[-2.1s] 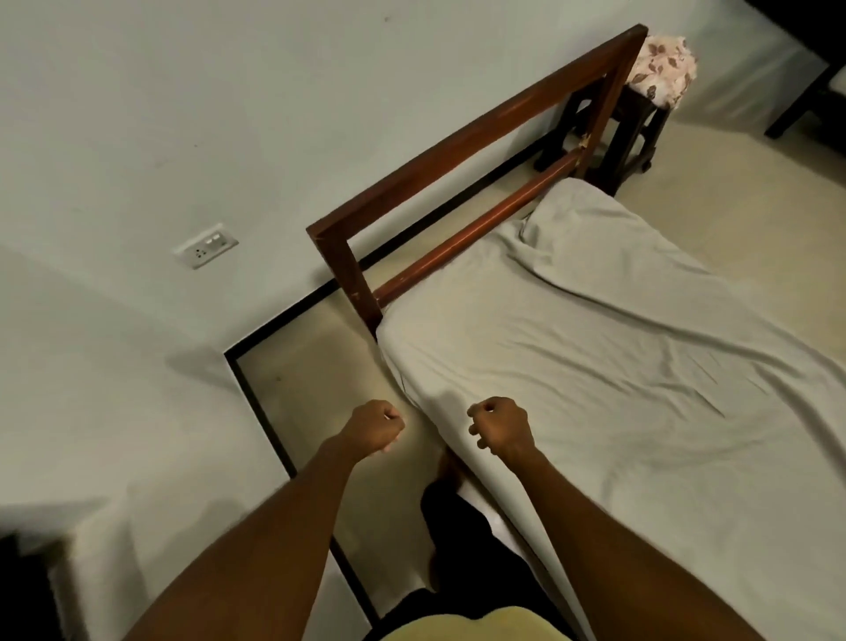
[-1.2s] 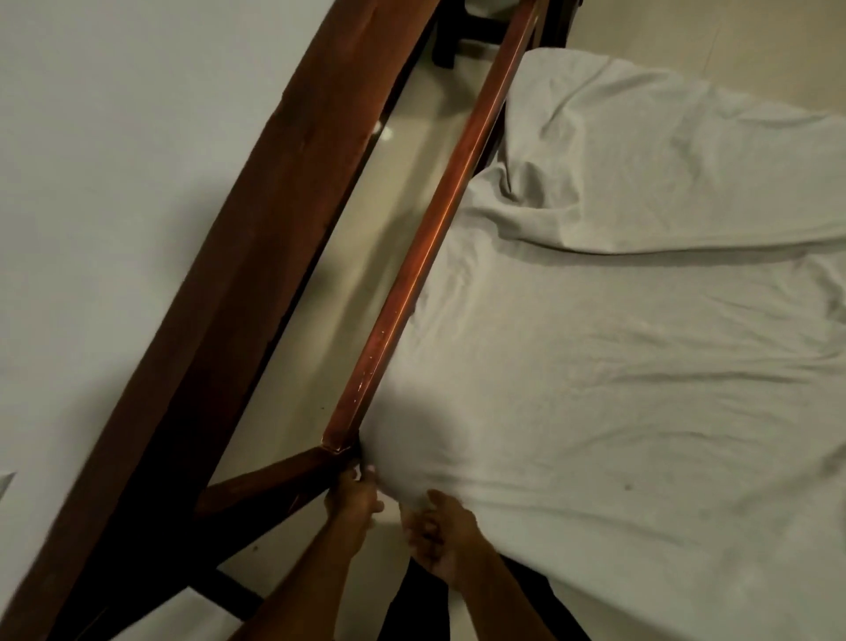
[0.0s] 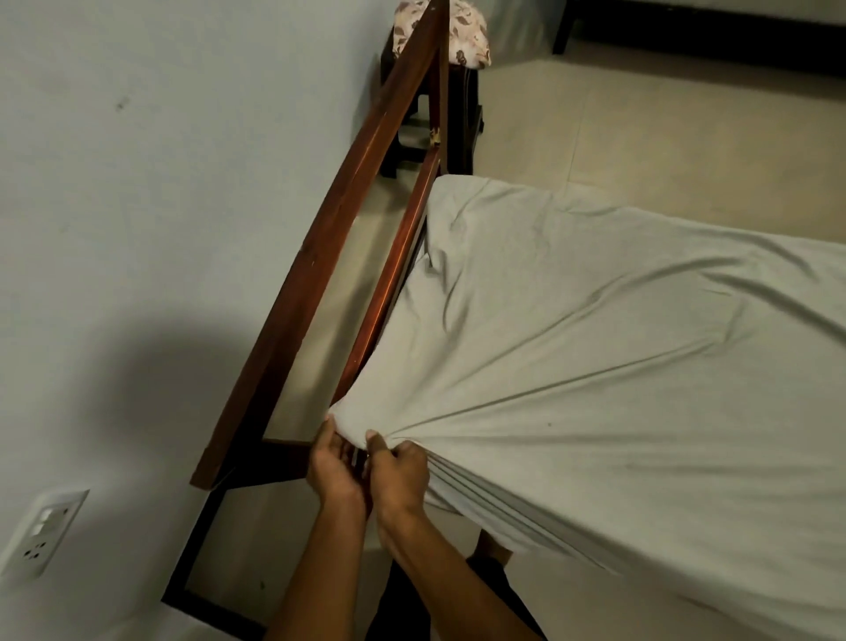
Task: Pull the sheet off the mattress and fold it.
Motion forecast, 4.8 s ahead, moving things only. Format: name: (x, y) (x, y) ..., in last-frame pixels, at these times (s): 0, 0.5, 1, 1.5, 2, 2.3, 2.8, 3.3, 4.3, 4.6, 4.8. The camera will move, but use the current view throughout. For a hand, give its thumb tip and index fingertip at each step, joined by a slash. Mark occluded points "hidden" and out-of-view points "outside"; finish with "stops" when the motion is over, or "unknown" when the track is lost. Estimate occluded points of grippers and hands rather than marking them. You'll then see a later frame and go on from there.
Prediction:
light grey bed sheet: (621, 363) (642, 364) (681, 370) (703, 378) (728, 385) (734, 378) (747, 378) (774, 387) (824, 412) (809, 421) (822, 429)
right hand: (364, 423)/(362, 448) (401, 389)/(394, 423) (437, 392)/(437, 433) (464, 368)/(455, 383) (447, 368)/(452, 395) (485, 314)/(479, 362) (492, 335)/(491, 364) (503, 360)/(509, 353) (538, 376)/(537, 375) (582, 398)/(582, 391) (636, 421)/(615, 413)

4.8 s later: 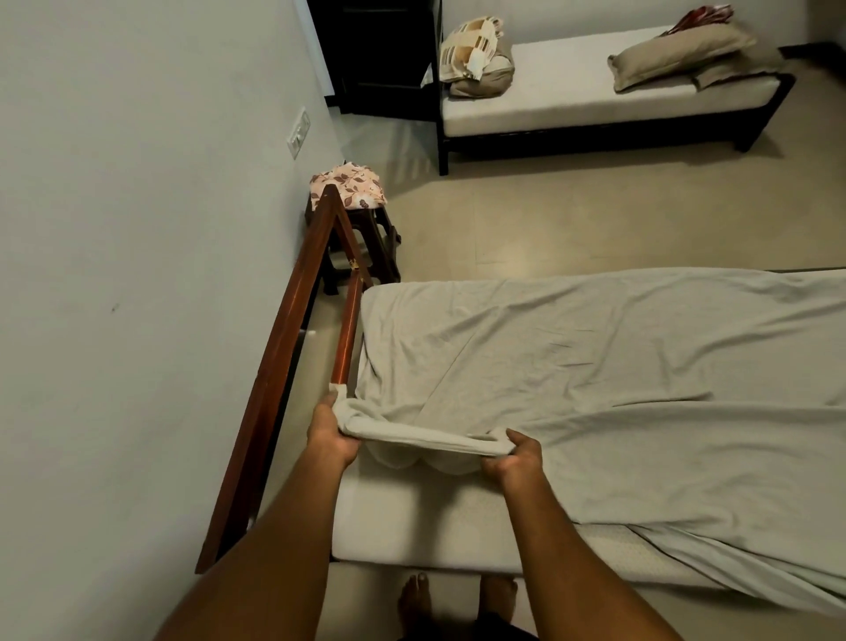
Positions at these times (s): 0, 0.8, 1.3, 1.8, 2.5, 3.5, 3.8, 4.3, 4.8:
light grey bed sheet: (615, 403) (590, 399) (593, 404) (595, 408) (634, 415) (673, 403) (655, 389) (664, 391) (694, 395)
left hand: (343, 390)/(354, 398) (342, 423)/(345, 432) (351, 447)/(339, 442) (331, 385)/(328, 394) (366, 390)/(363, 380) (328, 372)/(325, 370) (428, 397)/(426, 370) (528, 406)/(528, 402) (530, 396)/(526, 411)
right hand: (497, 431)/(489, 431) (544, 445)/(540, 449) (543, 437)/(527, 434) (550, 469)/(540, 468) (551, 422)/(548, 430) (601, 404)/(594, 414) (566, 393)/(563, 397) (553, 394)/(540, 406) (614, 386)/(610, 395)

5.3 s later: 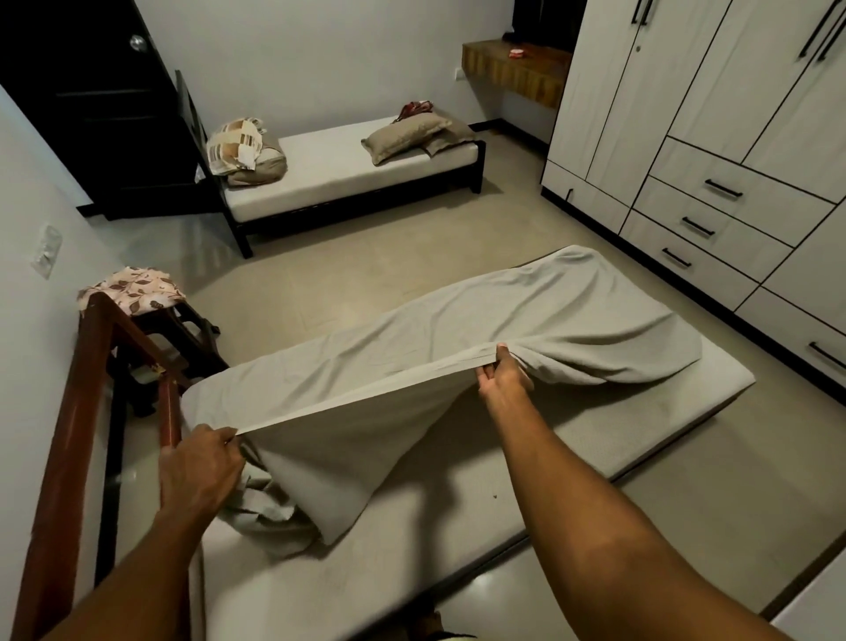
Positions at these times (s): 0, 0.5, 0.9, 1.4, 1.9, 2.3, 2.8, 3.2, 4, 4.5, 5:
light grey bed sheet: (443, 367) (425, 356) (426, 351) (370, 374) (387, 376) (393, 376) (381, 353) (377, 355) (394, 359) (401, 379) (379, 395)
left hand: (231, 442)/(234, 448) (361, 368)/(347, 345) (293, 277)/(301, 291) (223, 263)/(235, 278) (249, 291)/(252, 291) (355, 265)/(349, 262) (293, 206)/(303, 217) (298, 234)/(290, 228) (334, 252)/(332, 267) (315, 257)/(307, 271) (330, 259)/(329, 265)
right hand: (489, 347)/(489, 356) (357, 332)/(360, 340) (337, 271)/(335, 279) (438, 316)/(428, 325) (480, 273)/(474, 273) (351, 232)/(353, 243) (461, 205)/(472, 224) (457, 208)/(449, 209) (488, 230)/(480, 234) (419, 236)/(409, 250) (343, 268)/(335, 254)

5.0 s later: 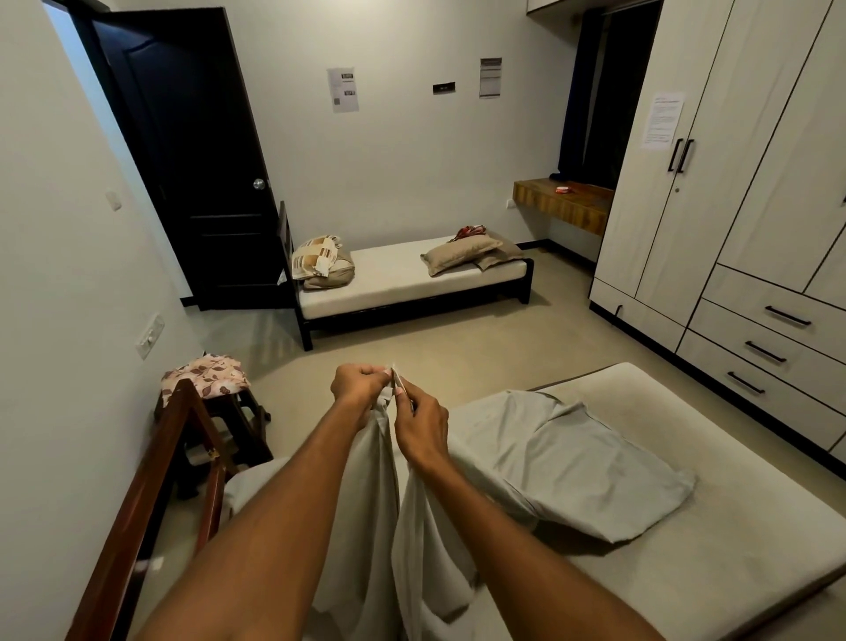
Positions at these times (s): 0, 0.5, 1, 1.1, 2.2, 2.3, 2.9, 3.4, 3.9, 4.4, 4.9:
light grey bed sheet: (423, 515) (416, 517) (419, 521) (418, 521) (416, 490) (412, 489) (405, 484) (401, 481) (404, 469) (426, 449) (430, 448)
left hand: (391, 375)/(389, 380) (392, 379)/(392, 385) (394, 381)/(395, 387) (399, 381)/(397, 388) (380, 356)/(378, 356) (377, 355)/(375, 355) (362, 357)/(359, 358) (354, 349)/(346, 346) (319, 371)/(319, 360) (266, 469)/(269, 459) (344, 416)/(332, 395)
right hand: (402, 386)/(396, 373) (402, 391)/(393, 384) (401, 399)/(396, 378) (401, 400)/(397, 377) (383, 359)/(382, 352) (381, 360)/(379, 354) (366, 365)/(366, 359) (357, 337)/(354, 341) (372, 296)/(371, 299) (437, 269)/(434, 272) (414, 253)/(413, 258)

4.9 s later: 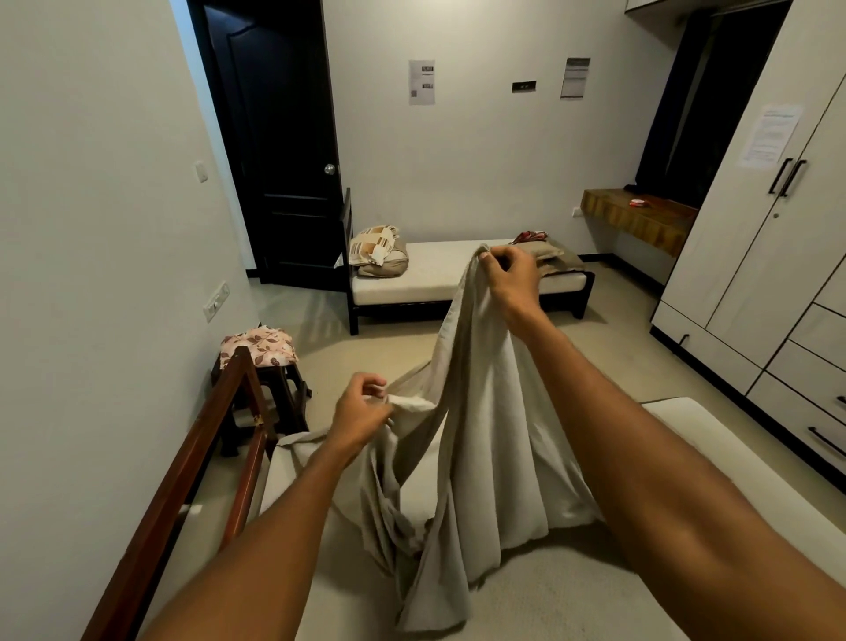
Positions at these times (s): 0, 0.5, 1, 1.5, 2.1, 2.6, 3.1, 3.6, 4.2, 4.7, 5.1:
light grey bed sheet: (476, 456) (469, 467) (474, 469) (475, 473) (476, 466) (474, 470) (489, 472) (513, 454) (518, 455) (518, 445) (519, 448)
left hand: (392, 407)/(383, 385) (461, 341)/(458, 318) (430, 350)/(434, 336) (449, 350)/(446, 350) (460, 347)/(459, 345) (469, 371)/(461, 383) (476, 431)/(463, 442) (461, 419)/(445, 430) (474, 442)/(465, 451) (471, 442)/(460, 451) (460, 441)/(450, 451)
right hand: (486, 253)/(484, 257) (460, 277)/(459, 280) (464, 285)/(463, 287) (465, 288)/(463, 290) (468, 287)/(467, 286) (476, 286)/(476, 281) (516, 277)/(517, 273) (581, 255)/(584, 254) (576, 236)/(576, 236) (587, 229)/(588, 228) (598, 228)/(594, 229)

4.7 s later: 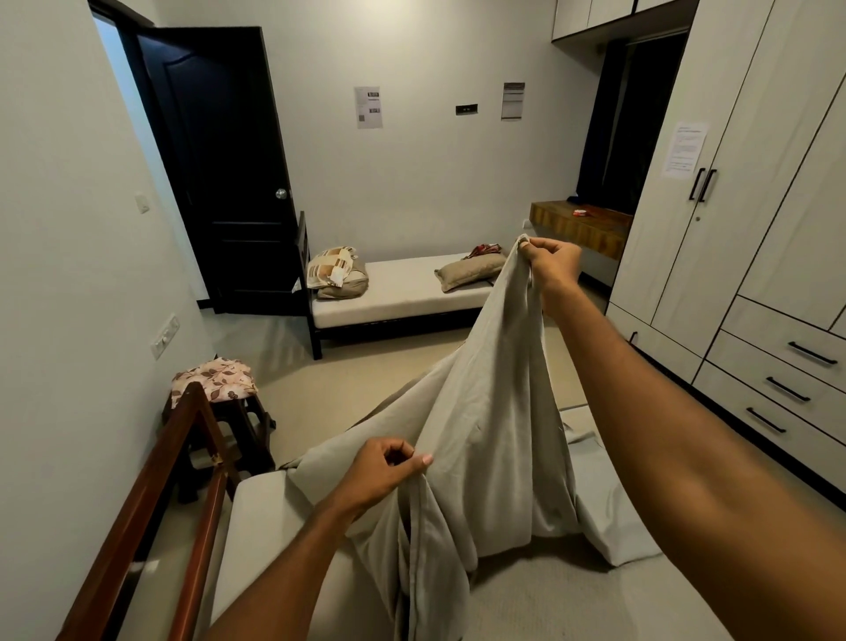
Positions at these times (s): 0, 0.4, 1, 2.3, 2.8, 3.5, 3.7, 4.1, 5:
light grey bed sheet: (476, 456) (476, 459) (444, 502) (442, 518) (453, 501) (466, 462) (462, 460) (454, 458) (458, 465)
left hand: (430, 458)/(421, 468) (420, 458)/(411, 470) (423, 390)/(419, 403) (400, 409)/(401, 423) (425, 386)/(416, 406) (437, 360)/(449, 352) (437, 368)/(418, 352) (415, 362)/(412, 359) (446, 388)/(443, 393)
right hand: (523, 243)/(524, 242) (531, 242)/(529, 243) (448, 360)/(438, 355) (425, 396)/(426, 404) (433, 352)/(436, 357) (452, 283)/(452, 289) stops

